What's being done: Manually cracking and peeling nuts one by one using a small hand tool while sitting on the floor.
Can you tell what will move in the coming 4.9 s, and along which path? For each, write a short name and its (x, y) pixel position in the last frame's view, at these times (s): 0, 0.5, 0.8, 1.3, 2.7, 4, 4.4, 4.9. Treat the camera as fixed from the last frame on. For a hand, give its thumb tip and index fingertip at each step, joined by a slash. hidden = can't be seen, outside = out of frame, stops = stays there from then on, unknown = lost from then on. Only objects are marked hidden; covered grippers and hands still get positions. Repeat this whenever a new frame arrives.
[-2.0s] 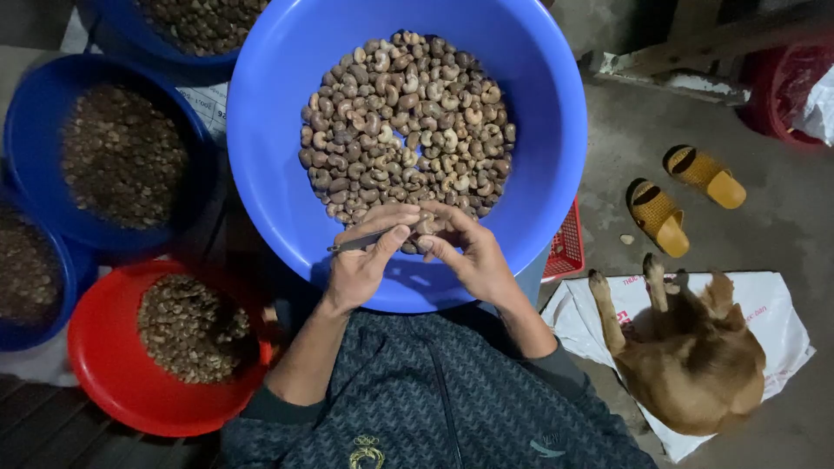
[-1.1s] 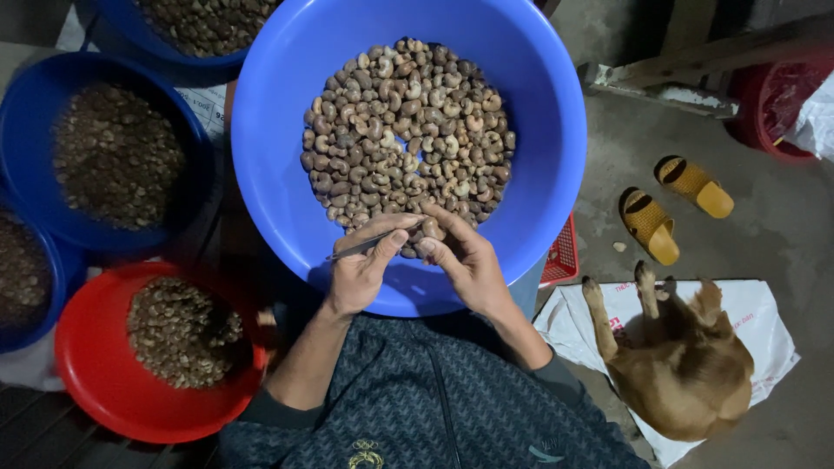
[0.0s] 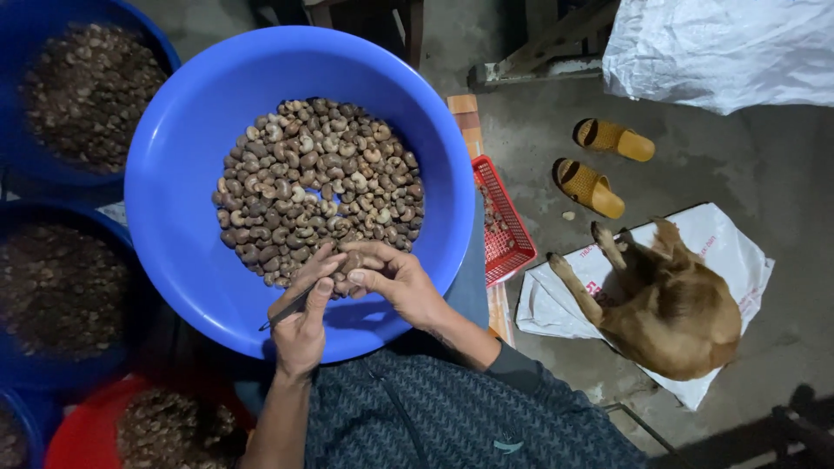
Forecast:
small metal peeling knife: (291, 307) (280, 298) (282, 300) (272, 290) (265, 307) (271, 302) (271, 294) (264, 294)
cashew nut: (349, 263) (506, 194) hidden hidden hidden hidden hidden hidden
cashew nut: hidden hidden hidden hidden (315, 263) (387, 244) (507, 214) hidden
left hand: (327, 281)/(338, 263) (310, 273)/(317, 258) (307, 273)/(317, 258) (296, 270)/(305, 252) (293, 281)/(304, 258) (290, 282)/(302, 261) (288, 276)/(300, 255) (280, 275)/(291, 251)
right hand: (352, 274)/(344, 242) (516, 181)/(523, 162) (506, 218)/(515, 218) (531, 223)/(544, 217) (313, 271)/(311, 255) (402, 223)/(392, 221) (495, 205)/(502, 202) (508, 203)/(522, 194)

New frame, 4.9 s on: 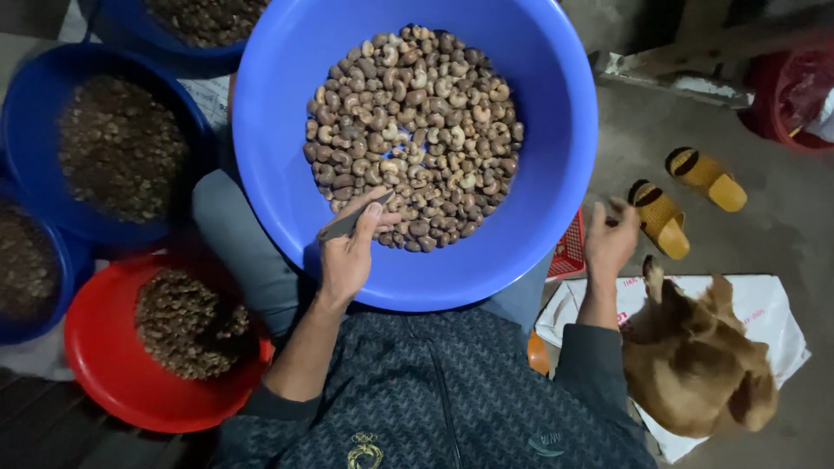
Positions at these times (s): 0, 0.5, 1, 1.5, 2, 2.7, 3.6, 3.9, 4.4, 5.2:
small metal peeling knife: (349, 223) (338, 223) (335, 224) (340, 227) (357, 232) (355, 240) (353, 242) (351, 241) (351, 246) (338, 224)
cashew nut: hidden hidden hidden (401, 191) (411, 201) (412, 207) (410, 209) (410, 210) (418, 213) hidden
left hand: (371, 208)/(385, 188) (357, 202)/(372, 180) (354, 205)/(367, 182) (360, 206)/(375, 187) (380, 217)/(397, 200) (387, 222)/(405, 205) (385, 223)/(401, 205) (383, 222)/(399, 204) (389, 228)/(407, 210) (365, 209)/(387, 197)
right hand: (596, 206)/(613, 201) (413, 184)/(416, 169) (394, 186)/(384, 172) (403, 204)/(405, 180) (414, 209)/(411, 190) (417, 218)/(417, 198) (420, 220)/(414, 197) (417, 220)/(412, 198) (425, 216)/(407, 204) (586, 224)/(584, 231)

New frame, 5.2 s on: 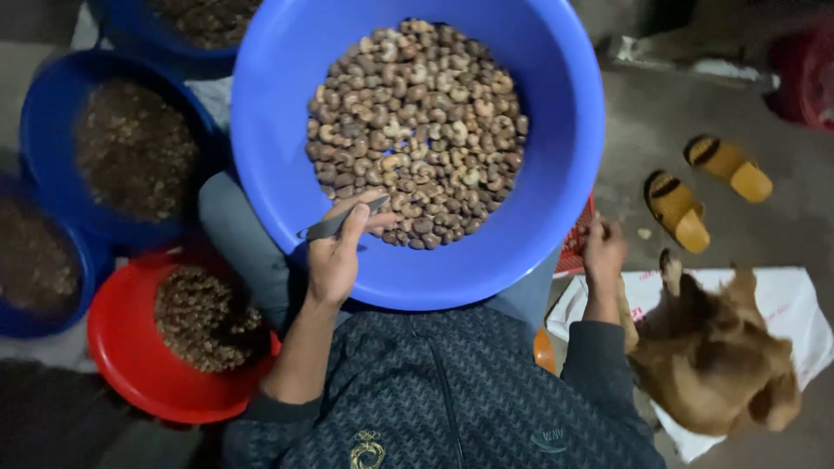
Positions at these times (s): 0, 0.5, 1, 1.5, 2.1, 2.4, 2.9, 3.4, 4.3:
small metal peeling knife: (336, 224) (322, 225) (325, 224) (344, 237) (354, 242) (354, 243) (352, 239) (357, 243) (354, 249)
cashew nut: hidden hidden hidden (404, 194) (425, 209) (422, 213) (418, 212) (412, 211) (427, 212)
left hand: (363, 208)/(385, 195) (341, 203)/(360, 183) (343, 205)/(354, 181) (375, 216)/(392, 196) (390, 225)/(407, 205) (390, 225)/(407, 208) (386, 221)/(405, 205) (389, 224)/(406, 206) (395, 231)/(413, 211)
right hand: (594, 215)/(592, 223) (522, 146)/(522, 120) (391, 176)/(390, 169) (408, 206)/(394, 178) (429, 224)/(417, 190) (427, 230)/(416, 194) (425, 227)/(416, 192) (411, 225)/(418, 183) (435, 225)/(417, 189)

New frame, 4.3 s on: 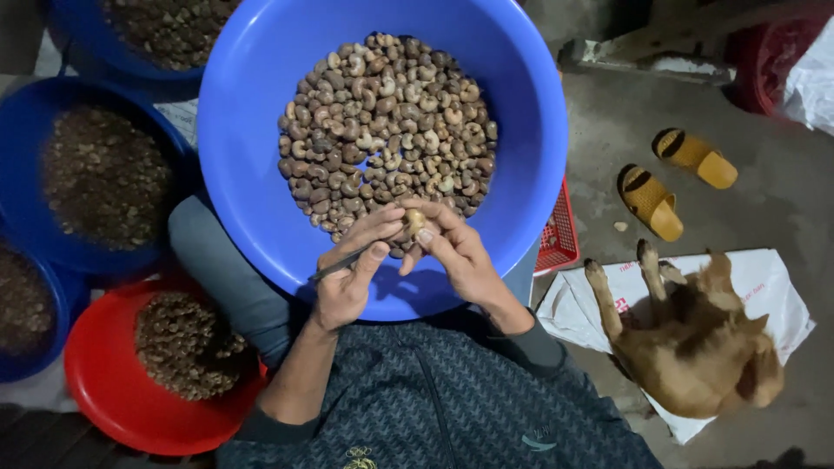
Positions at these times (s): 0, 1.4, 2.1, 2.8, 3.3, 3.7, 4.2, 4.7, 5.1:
small metal peeling knife: (344, 262) (295, 244) (296, 242) (318, 246) (322, 245) (320, 251) (312, 251) stops
cashew nut: hidden hidden (348, 202) (378, 212) (379, 216) (382, 213) (378, 218) stops
left hand: (384, 242)/(400, 221) (316, 222)/(335, 203) (311, 223)/(326, 207) (340, 232)/(354, 214) (345, 233)/(358, 216) (346, 238)/(358, 222) (337, 237)/(346, 217) stops
right hand: (422, 234)/(404, 199) (366, 204)/(360, 183) (358, 201)/(350, 197) (393, 224)/(383, 203) (392, 231)/(382, 202) (391, 233)/(387, 203) (388, 237)/(384, 203) (388, 241)/(391, 212) (385, 244)/(397, 220)

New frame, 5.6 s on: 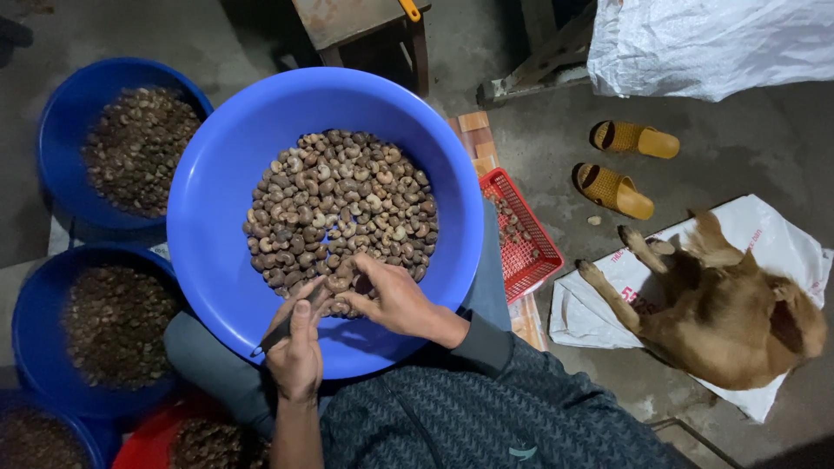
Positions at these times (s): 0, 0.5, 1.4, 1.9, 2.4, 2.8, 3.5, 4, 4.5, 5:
small metal peeling knife: (285, 324) (288, 320) (282, 322) (261, 331) (243, 335) (248, 335) (292, 324) stops
cashew nut: (338, 284) (407, 243) (525, 206) hidden hidden hidden hidden hidden hidden hidden
left hand: (304, 309)/(308, 290) (306, 305)/(313, 284) (300, 304)/(307, 286) (277, 306)/(288, 287) (252, 313)/(268, 284) (258, 313)/(272, 286) (313, 297)/(327, 277) (316, 298)/(332, 280) (319, 302)/(333, 286) (319, 304)/(331, 286)
right hand: (346, 298)/(345, 273) (409, 251)/(413, 230) (518, 206)/(522, 202) (373, 202)/(371, 184) (316, 274)/(305, 261) (307, 277)/(309, 256) (347, 285)/(337, 260) (352, 292)/(344, 265) stops

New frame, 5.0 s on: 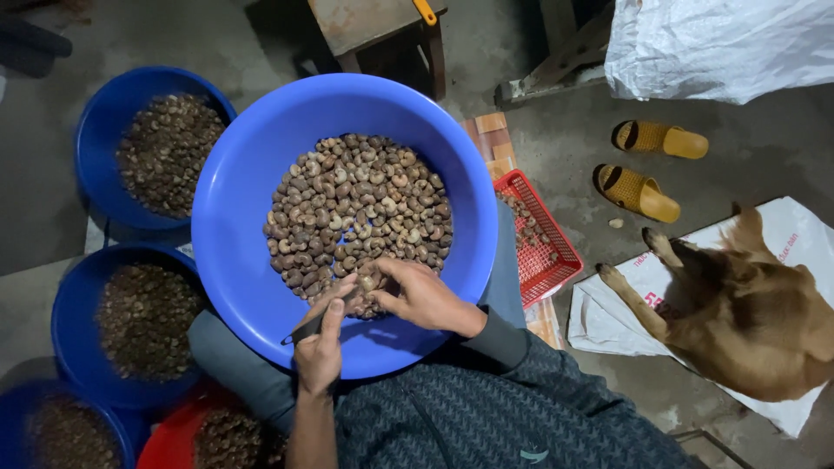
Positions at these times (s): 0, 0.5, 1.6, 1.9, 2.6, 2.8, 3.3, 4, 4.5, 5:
small metal peeling knife: (314, 323) (313, 325) (328, 333) (322, 329) (297, 324) (297, 322) (312, 318) (307, 326) (312, 329) (303, 328)
cashew nut: (367, 283) (364, 283) (372, 286) (372, 287) (539, 231) hidden hidden hidden hidden hidden
left hand: (339, 304)/(351, 286) (334, 301)/(350, 284) (356, 308)/(369, 291) (349, 304)/(359, 288) (314, 305)/(334, 295) (313, 303)/(334, 290) (324, 299)/(345, 282) (318, 304)/(336, 282) (331, 305)/(347, 287) (323, 301)/(340, 282)
right hand: (377, 296)/(367, 270) (369, 286)/(361, 266) (372, 300)/(376, 281) (372, 299)/(377, 281) (526, 228)/(539, 221) (527, 223)/(549, 208) (368, 205)/(364, 183) (362, 282)/(354, 276) (354, 290)/(340, 270) (354, 292)/(341, 269)

